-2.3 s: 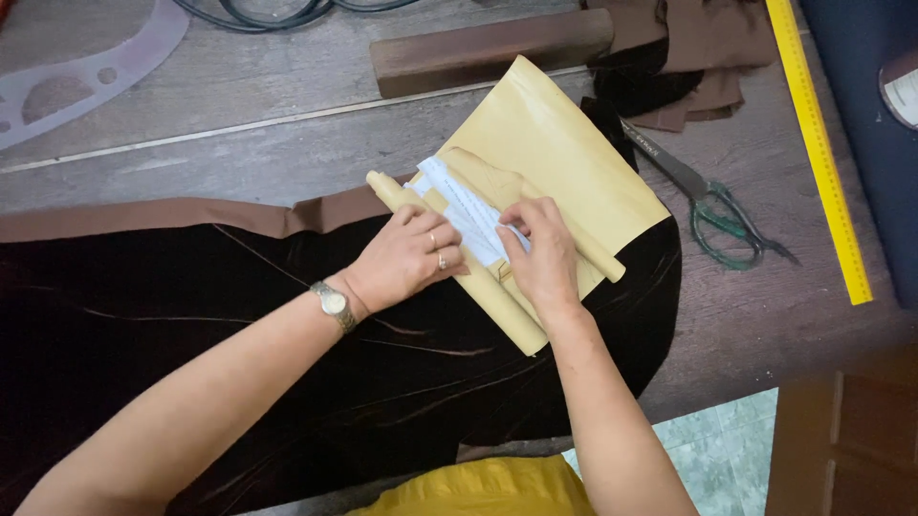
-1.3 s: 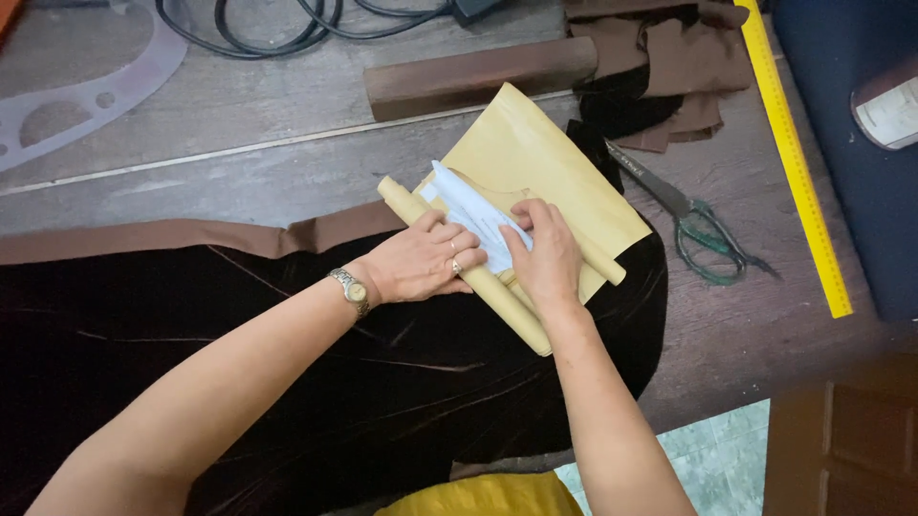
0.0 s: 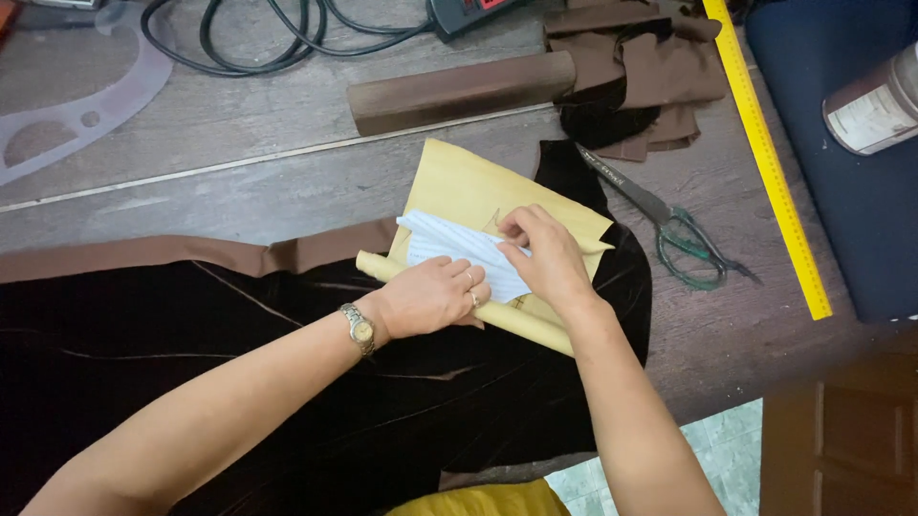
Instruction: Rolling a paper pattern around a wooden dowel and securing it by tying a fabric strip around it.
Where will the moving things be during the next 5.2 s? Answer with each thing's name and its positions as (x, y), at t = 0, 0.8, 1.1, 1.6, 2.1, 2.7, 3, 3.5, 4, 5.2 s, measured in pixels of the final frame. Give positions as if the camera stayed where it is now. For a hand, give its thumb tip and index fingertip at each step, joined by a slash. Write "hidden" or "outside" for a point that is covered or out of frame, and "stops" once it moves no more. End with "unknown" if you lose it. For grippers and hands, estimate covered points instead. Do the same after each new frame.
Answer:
tan paper pattern roll: (488, 247) (483, 259) (482, 259) (470, 264) (457, 262) (448, 250) (440, 259) (443, 251) (438, 286) (462, 263)
left hand: (481, 326)/(475, 290) (489, 348)/(476, 298) (494, 330)/(478, 302) (490, 341)/(475, 301) (493, 322)/(465, 296) (447, 294)/(435, 252) (452, 298)/(430, 263) (447, 276)/(431, 236) (463, 302)/(435, 270) (480, 302)/(445, 257)
right hand: (504, 252)/(501, 232) (502, 256)/(502, 236) (501, 256)/(501, 243) (496, 258)/(495, 251) (487, 323)/(492, 296) (472, 303)/(496, 283) (466, 305)/(491, 284) (476, 287)/(501, 266) (476, 282)/(504, 266) (491, 283)/(523, 267)

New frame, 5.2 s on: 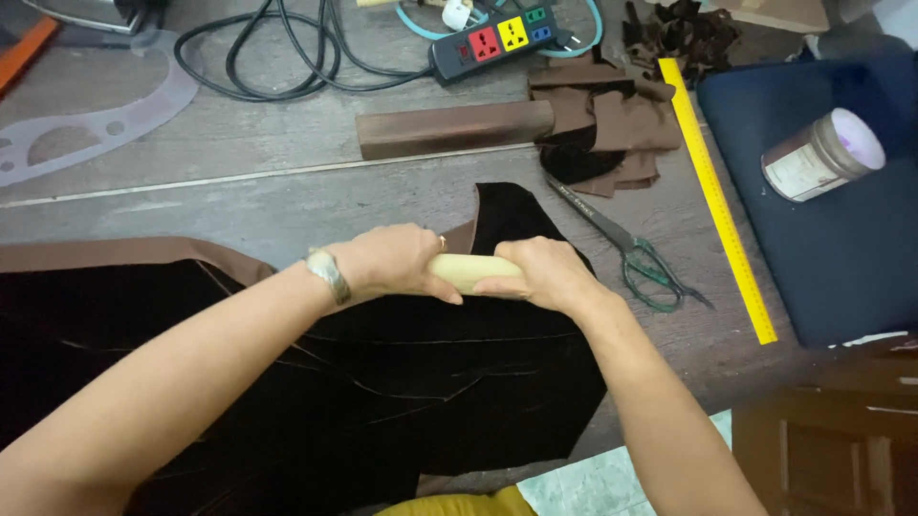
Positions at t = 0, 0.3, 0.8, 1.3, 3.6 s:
tan paper pattern roll: (448, 272) (443, 273) (436, 288) (417, 264) (602, 204)
left hand: (463, 307)/(432, 268) (458, 307)/(428, 271) (450, 319)/(425, 306) (448, 252)/(442, 285) (605, 231)/(588, 214)
right hand: (473, 290)/(502, 279) (476, 296)/(490, 276) (458, 317)/(480, 290) (516, 208)/(516, 184) (648, 130)/(599, 147)

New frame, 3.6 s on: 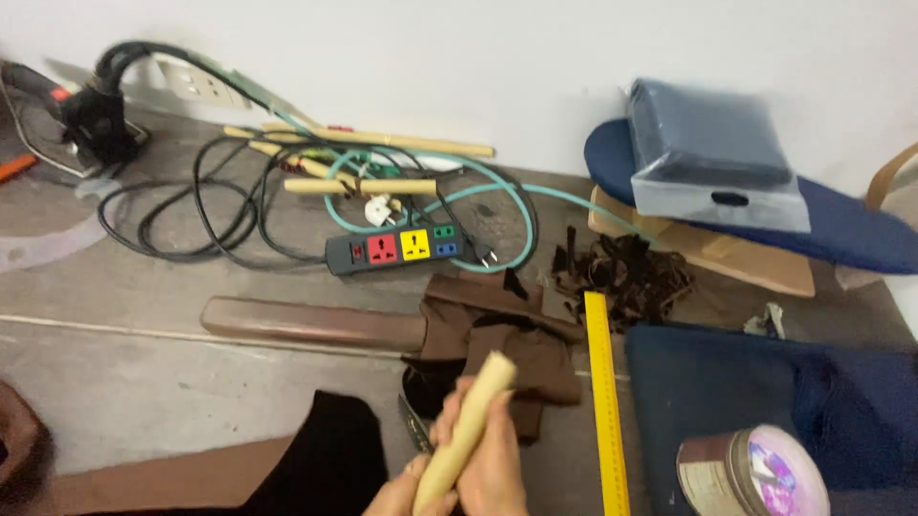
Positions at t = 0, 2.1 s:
right hand: (510, 391)/(461, 387) (588, 294)/(593, 289)

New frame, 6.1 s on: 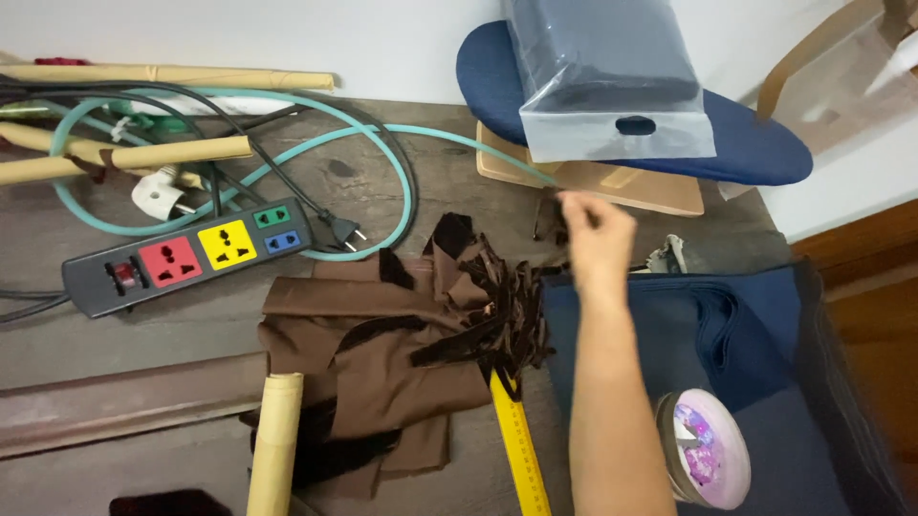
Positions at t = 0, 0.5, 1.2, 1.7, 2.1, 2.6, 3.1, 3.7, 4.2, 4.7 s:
tan paper pattern roll: hidden (269, 506) (430, 454) (331, 472) (324, 469) (355, 466) (191, 479) (120, 504) outside outside
thin brown fabric strip: (562, 218) (570, 275) (499, 463) (426, 432) (438, 430) (416, 427) (410, 401) (373, 441) (363, 467) outside
right hand: (566, 201)/(560, 195) (582, 268)/(580, 246) (492, 489)/(472, 461) outside (476, 403)/(465, 401) (396, 442)/(405, 456) (552, 294)/(542, 291) (558, 352)/(535, 340) (377, 465)/(368, 448) outside

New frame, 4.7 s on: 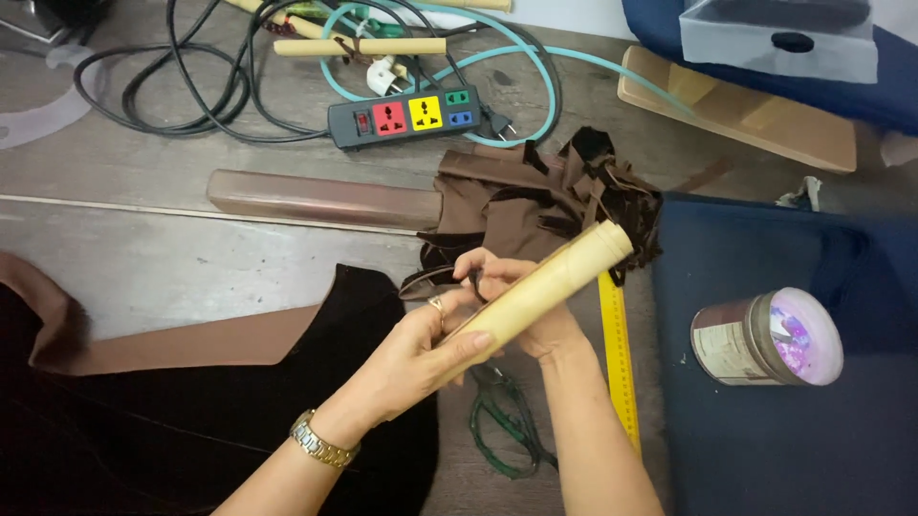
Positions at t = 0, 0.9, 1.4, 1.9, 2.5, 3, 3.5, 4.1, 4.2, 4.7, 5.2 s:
tan paper pattern roll: (509, 315) (469, 302) (442, 304) (451, 315) (448, 310) (452, 302) (459, 300) (447, 290) (446, 296) (455, 350) (415, 370)
thin brown fabric strip: (476, 284) (455, 320) (452, 315) (440, 326) (437, 324) (441, 318) (455, 312) (442, 308) (442, 316) (446, 313) (421, 345)
left hand: (499, 336)/(503, 296) (455, 340)/(461, 271) (458, 333)/(455, 304) (471, 335)/(467, 323) (469, 327)/(469, 308) (465, 328)/(473, 299) (478, 319)/(483, 292) (471, 308)/(465, 298) (469, 316)/(470, 292) (463, 335)/(469, 325) (409, 378)/(421, 366)
right hand: (476, 289)/(490, 284) (462, 329)/(460, 326) (510, 341)/(510, 349) (492, 314)/(494, 320) (485, 294)/(484, 304) (481, 301)/(460, 301) (482, 308)/(475, 296) (493, 311)/(482, 309) (494, 304)/(484, 306) (475, 302)/(467, 312) (426, 339)/(422, 348)

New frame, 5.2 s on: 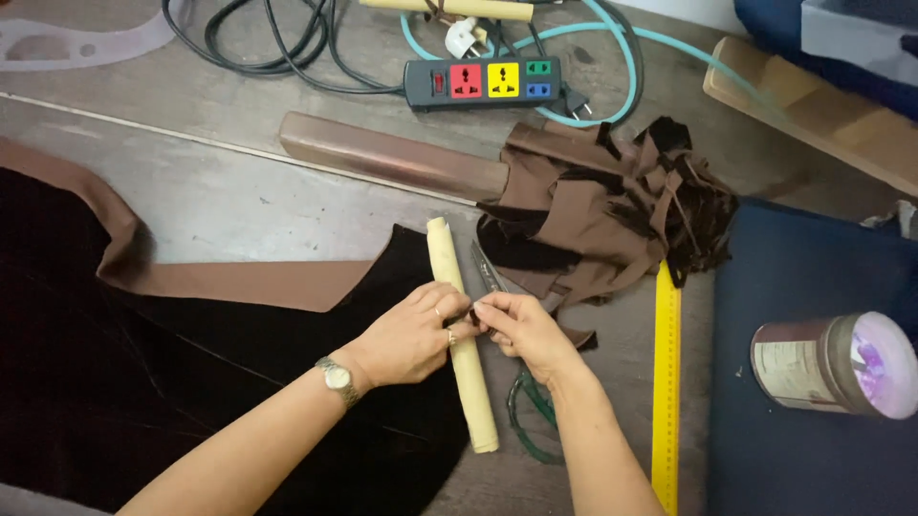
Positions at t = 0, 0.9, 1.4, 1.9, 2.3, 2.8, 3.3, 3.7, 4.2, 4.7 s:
tan paper pattern roll: (462, 335) (457, 334) (457, 333) (469, 325) (463, 326) (463, 326) (450, 306) (451, 305) (415, 277) (412, 300)
thin brown fabric strip: (470, 312) (468, 319) (467, 317) (473, 312) (466, 314) (467, 314) (463, 299) (451, 287) (421, 278) (419, 280)
left hand: (455, 343)/(469, 332) (469, 325)/(461, 320) (447, 318)/(432, 319) (436, 293)/(440, 301) (448, 318)/(444, 298) (451, 307)/(445, 314) (461, 285)/(455, 293) (449, 281)/(458, 287) (417, 289)/(414, 284) (403, 292)/(412, 286)
right hand: (476, 307)/(471, 315) (475, 310)/(467, 319) (512, 316)/(513, 317) (541, 316)/(521, 297) (495, 311)/(486, 309) (485, 318)/(483, 313) (468, 322)/(466, 322) (455, 291)/(451, 290) (426, 276)/(422, 274) (417, 265)/(409, 262)

